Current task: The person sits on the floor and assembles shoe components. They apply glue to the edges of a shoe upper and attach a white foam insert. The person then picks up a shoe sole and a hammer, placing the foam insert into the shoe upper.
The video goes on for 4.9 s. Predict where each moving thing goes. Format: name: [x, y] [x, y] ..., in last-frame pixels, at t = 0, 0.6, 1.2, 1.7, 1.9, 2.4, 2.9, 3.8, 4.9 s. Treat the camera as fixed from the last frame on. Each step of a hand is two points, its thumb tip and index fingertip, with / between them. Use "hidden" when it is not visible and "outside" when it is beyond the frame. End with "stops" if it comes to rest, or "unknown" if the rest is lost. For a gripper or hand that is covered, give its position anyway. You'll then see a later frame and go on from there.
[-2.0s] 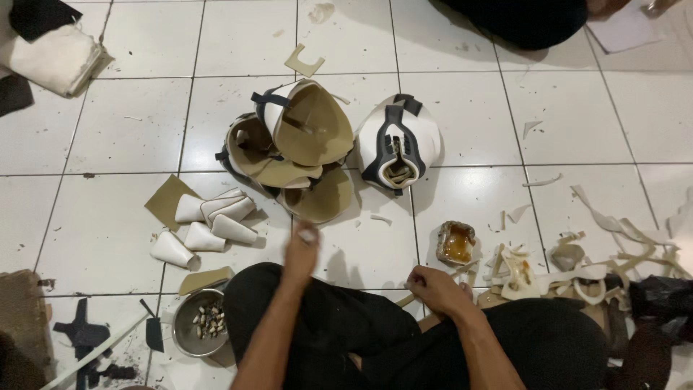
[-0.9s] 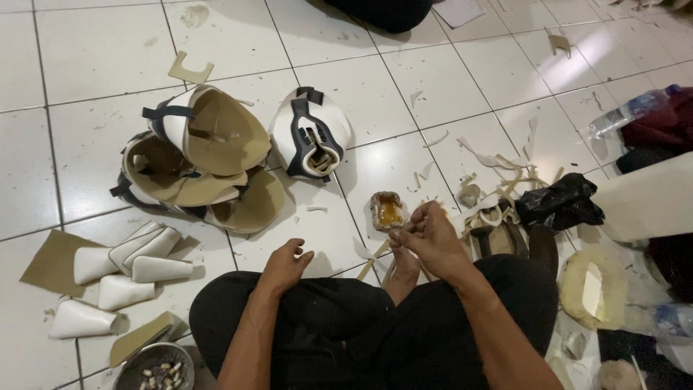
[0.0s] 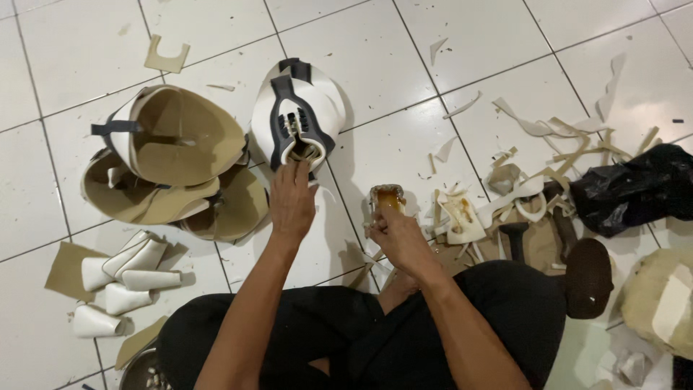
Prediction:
white and navy shoe upper: [296, 119] [291, 130] [291, 241] [288, 237] [288, 238] [288, 238] [290, 237] stops
small square glue container: [387, 202] [387, 202] [387, 202] [387, 202] [387, 202] [387, 202] [387, 202] [384, 209] [408, 212]
small glue applicator: [370, 225] [384, 216] [396, 207] [395, 206] [390, 208] [392, 204] [390, 204] hidden hidden
left hand: [314, 184]/[306, 161] [281, 174]/[259, 157] [249, 238]/[245, 249] [247, 230]/[234, 223] [245, 234]/[231, 228] [247, 237]/[227, 231] [247, 235]/[230, 229] [252, 233]/[226, 225] [262, 236]/[228, 226]
right hand: [369, 232]/[375, 220] [410, 203]/[414, 197] [401, 214]/[404, 209] [398, 211]/[398, 204] [395, 213]/[398, 207] [395, 211]/[394, 207] [393, 209]/[397, 203] [393, 209]/[393, 212] [419, 223]/[423, 222]

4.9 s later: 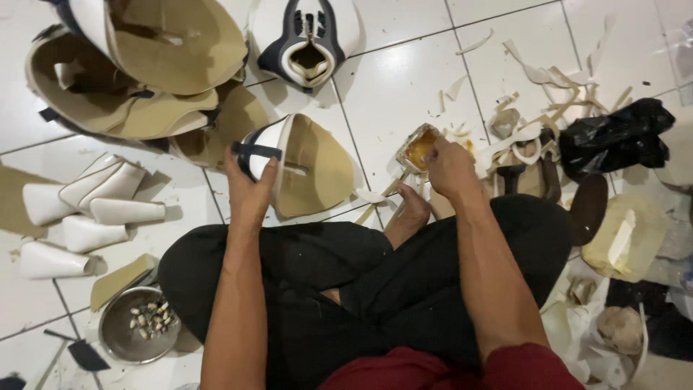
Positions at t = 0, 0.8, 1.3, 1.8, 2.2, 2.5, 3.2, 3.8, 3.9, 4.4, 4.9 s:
small glue applicator: hidden [328, 165] [319, 168] [313, 172] [318, 168] [319, 170] [320, 176] [307, 172] [314, 178] [357, 219] [367, 198]
left hand: [275, 161]/[228, 150] [303, 177]/[306, 156] [297, 181]/[308, 151] [293, 180]/[305, 152] [293, 184]/[304, 153] [292, 184]/[303, 154] [288, 187]/[303, 153] [287, 185]/[301, 154] [287, 184]/[302, 153] [305, 178]/[301, 160] [261, 180]/[244, 153]
right hand: [430, 160]/[433, 159] [331, 170]/[329, 159] [322, 169]/[322, 164] [320, 173]/[320, 172] [324, 168]/[325, 166] [321, 168]/[324, 170] [323, 181]/[321, 175] [314, 184]/[313, 179] [315, 183]/[315, 182] [369, 225]/[369, 220] [373, 208]/[370, 203]

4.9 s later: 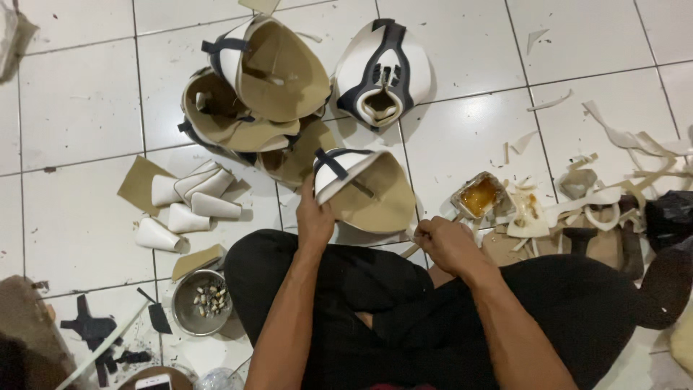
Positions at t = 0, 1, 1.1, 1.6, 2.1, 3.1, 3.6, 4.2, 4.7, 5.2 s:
white and navy shoe upper: [364, 190] [225, 55] stops
white and navy shoe upper: [383, 74] [383, 74] [383, 74] [383, 74] [383, 74] [364, 206] [350, 198] stops
small glue applicator: [415, 231] [413, 237] [413, 237] [414, 233] [411, 230] [464, 203] [489, 190] [495, 186] hidden hidden
left hand: [323, 197]/[314, 173] [217, 124]/[168, 108] [220, 133]/[173, 111] [376, 153]/[378, 133] [383, 131]/[388, 123] [313, 193]/[318, 195] [320, 183]/[299, 175] [319, 179]/[301, 171] stops
right hand: [419, 241]/[417, 236] [419, 243]/[417, 238] [419, 243]/[418, 238] [409, 237]/[413, 236] [415, 232]/[413, 232] [489, 195]/[488, 192] [496, 191]/[500, 193] [502, 186]/[503, 189] [492, 193]/[495, 191] [497, 206]/[499, 204]

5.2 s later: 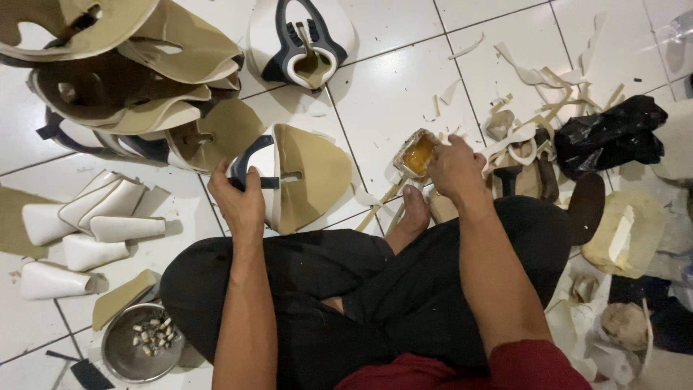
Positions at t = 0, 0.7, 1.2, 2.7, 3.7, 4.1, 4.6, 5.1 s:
white and navy shoe upper: [290, 177] [302, 165] [295, 156] [298, 160] [298, 160] [300, 160] [302, 161] [305, 165]
small glue applicator: hidden [411, 144] [331, 164] [312, 168] [318, 168] [320, 167] [304, 170] [339, 206]
left hand: [252, 169]/[224, 161] [282, 179]/[253, 138] [305, 171]/[307, 159] [298, 189]/[300, 153] [292, 193]/[299, 154] [294, 192]/[299, 153] [293, 191]/[301, 152] [298, 195]/[300, 158]
right hand: [437, 161]/[438, 159] [415, 148]/[417, 142] [332, 166]/[332, 161] [328, 173]/[322, 170] [321, 171]/[317, 169] [326, 168]/[323, 166] [322, 177]/[317, 176] [345, 215]/[346, 211]

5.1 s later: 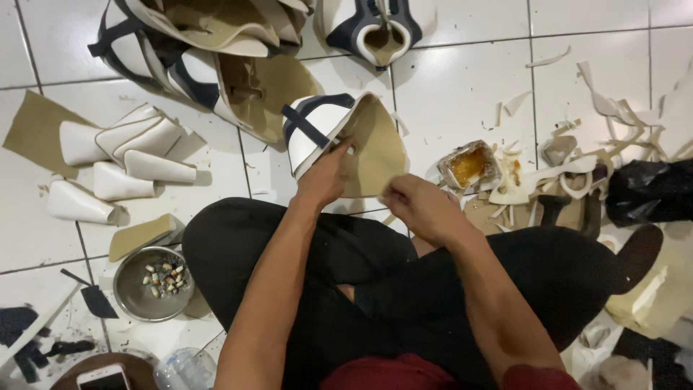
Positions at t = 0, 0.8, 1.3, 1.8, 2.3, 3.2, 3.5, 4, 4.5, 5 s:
white and navy shoe upper: [346, 143] [346, 140] [323, 117] outside stops
white and navy shoe upper: [376, 28] [376, 28] [376, 28] [376, 28] [376, 28] [456, 20] [396, 83] [332, 141] [334, 143] [342, 141]
small glue applicator: [383, 196] [398, 193] [393, 196] [394, 205] [399, 202] hidden hidden hidden [495, 139] [486, 138]
left hand: [341, 174]/[351, 136] [323, 160]/[290, 147] [279, 153]/[254, 109] [294, 167]/[272, 148] [333, 161]/[326, 141] [437, 55]/[432, 50] [337, 65]/[340, 79] [289, 140]/[262, 130] [293, 139]/[263, 129] [305, 143]/[274, 125]
right hand: [388, 208]/[388, 203] [405, 200]/[402, 196] [401, 206]/[400, 198] [397, 208]/[398, 207] [398, 211]/[400, 204] [401, 200]/[402, 192] [401, 189]/[402, 181] [469, 168]/[470, 159] [494, 141]/[498, 141] [495, 144]/[489, 142]

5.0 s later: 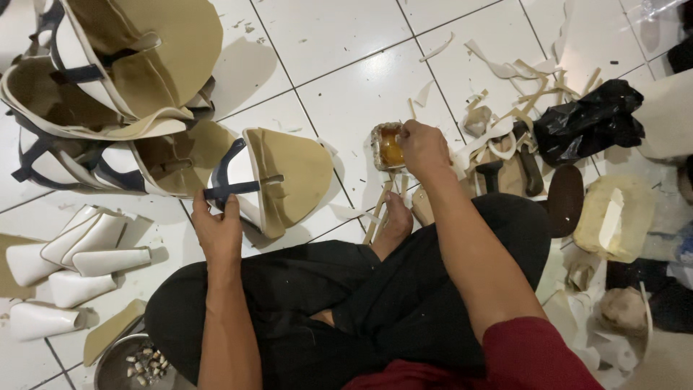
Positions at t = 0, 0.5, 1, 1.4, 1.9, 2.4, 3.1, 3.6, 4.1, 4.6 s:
white and navy shoe upper: [271, 181] [274, 182] [276, 178] [277, 178] [286, 172] stops
small glue applicator: [398, 136] [399, 137] [400, 137] [402, 145] [404, 151] [367, 164] [308, 185] [305, 186] [300, 194] [307, 182]
left hand: [234, 194]/[204, 188] [232, 200]/[205, 189] [236, 197]/[207, 185] [255, 203]/[207, 192] [259, 206]/[211, 179] [272, 209]/[243, 198] [272, 210]/[226, 186] [287, 198]/[280, 180] [287, 207]/[288, 185] [285, 209]/[286, 184]
right hand: [407, 139]/[402, 138] [392, 137]/[392, 138] [404, 141]/[407, 140] [409, 148]/[408, 144] [404, 162]/[406, 159] [385, 158]/[385, 149] [308, 188]/[308, 182] [312, 188]/[309, 184] [307, 201]/[307, 198] [311, 184]/[311, 181]

